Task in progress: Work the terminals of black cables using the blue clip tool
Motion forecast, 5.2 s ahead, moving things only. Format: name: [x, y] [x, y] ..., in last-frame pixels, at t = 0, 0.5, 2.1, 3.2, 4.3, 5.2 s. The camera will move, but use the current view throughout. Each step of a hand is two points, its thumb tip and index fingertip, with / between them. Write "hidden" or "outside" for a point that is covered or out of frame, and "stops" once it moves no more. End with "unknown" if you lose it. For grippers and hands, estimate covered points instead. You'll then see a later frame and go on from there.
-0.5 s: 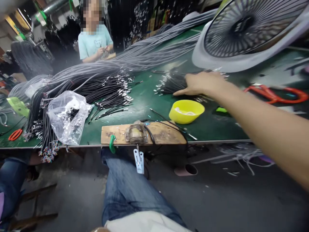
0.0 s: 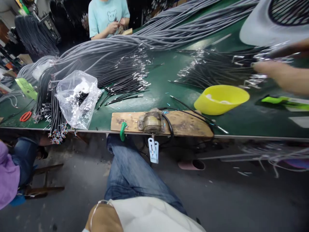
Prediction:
bundle of black cables: [123, 89] [123, 89] [123, 89] [122, 85] [131, 92] [90, 87]
small white wad: hidden hidden [202, 87] [205, 87] [243, 76] [246, 126]

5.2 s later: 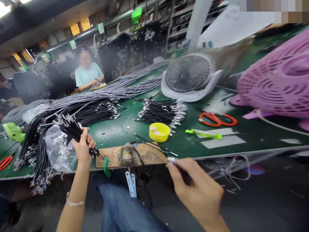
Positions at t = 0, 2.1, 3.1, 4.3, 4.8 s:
bundle of black cables: [80, 135] [21, 159] [33, 153] [12, 172] [22, 166]
left hand: [90, 129]/[89, 131] [3, 150]/[11, 154] [24, 140]/[27, 151] outside [11, 163]/[12, 169]
right hand: [168, 163]/[164, 164] [59, 139]/[63, 148] [64, 154]/[60, 160] [55, 147]/[56, 150] [41, 160]/[46, 158]

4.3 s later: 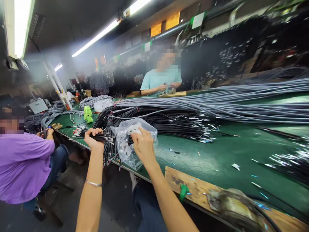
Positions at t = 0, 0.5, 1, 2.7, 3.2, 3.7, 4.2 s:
bundle of black cables: [95, 136] [105, 136] [101, 138] [113, 136] [120, 130] [104, 137] [114, 155]
left hand: [89, 126]/[89, 134] [101, 130]/[101, 135] [97, 130]/[98, 137] [104, 131]/[110, 129] [111, 119]/[113, 117] [102, 128]/[101, 131] [109, 144]/[108, 142]
right hand: [133, 135]/[130, 137] [120, 139]/[123, 140] [131, 141]/[130, 141] [122, 138]/[129, 135] [125, 138]/[129, 133] [130, 141]/[131, 138] [144, 166]/[150, 161]

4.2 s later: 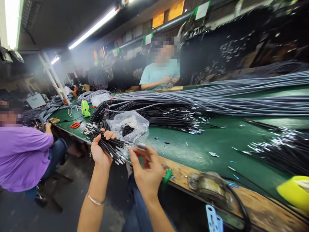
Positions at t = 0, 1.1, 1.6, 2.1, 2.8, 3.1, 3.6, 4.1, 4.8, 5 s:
bundle of black cables: [106, 144] [103, 148] hidden hidden outside outside outside outside outside outside
small white wad: [140, 146] [129, 121] hidden hidden outside outside outside outside outside [216, 230]
left hand: [102, 134]/[101, 132] [97, 137]/[96, 141] unknown
right hand: [132, 151]/[137, 147] [131, 129]/[132, 124] unknown

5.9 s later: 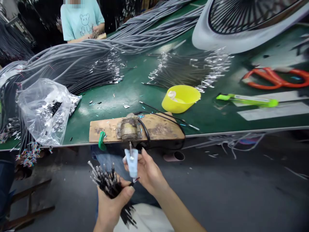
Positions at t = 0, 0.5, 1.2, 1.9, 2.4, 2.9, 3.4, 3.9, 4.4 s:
bundle of black cables: [114, 192] [117, 206] [120, 208] [119, 202] [118, 198] [115, 192] [116, 202] [119, 211] [120, 208]
small white wad: [125, 160] [135, 182] [128, 184] [134, 183] [128, 169] [123, 156] [145, 179] [128, 180] [129, 182]
left hand: [128, 184]/[124, 184] [129, 195]/[130, 197] [128, 193]/[122, 193] [133, 192]/[127, 198] [135, 195]/[131, 194] [131, 184]/[130, 185] [128, 192]/[124, 187] [127, 193]/[127, 192] [132, 199]/[127, 203]
right hand: [141, 149]/[128, 162] [134, 176]/[138, 187] [129, 183]/[127, 192] [133, 182]/[132, 190] [136, 165]/[137, 171] [138, 147]/[123, 157] [141, 180]/[144, 186] [128, 176]/[130, 183] [124, 186]/[122, 190]

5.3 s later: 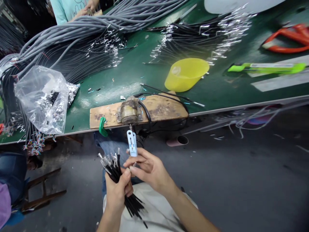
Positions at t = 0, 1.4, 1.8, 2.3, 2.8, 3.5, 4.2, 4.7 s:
bundle of black cables: [121, 184] [121, 182] [117, 173] [114, 170] [116, 180] [125, 187] [123, 186] [118, 176]
small white wad: [130, 166] [130, 160] [127, 149] [123, 134] [144, 160] [131, 169] [133, 163] [135, 162]
left hand: [127, 169]/[127, 175] [125, 166]/[124, 175] [131, 168]/[129, 169] [129, 163]/[128, 163] [131, 172]/[129, 171] [131, 176]/[130, 177] [131, 172]/[130, 178] [135, 170]/[133, 174]
right hand: [131, 166]/[127, 153] [133, 166]/[129, 165] [133, 154]/[134, 162] [131, 130]/[124, 141] [143, 154]/[148, 168] [127, 169]/[130, 176] [131, 163]/[131, 170] [135, 165]/[135, 168]

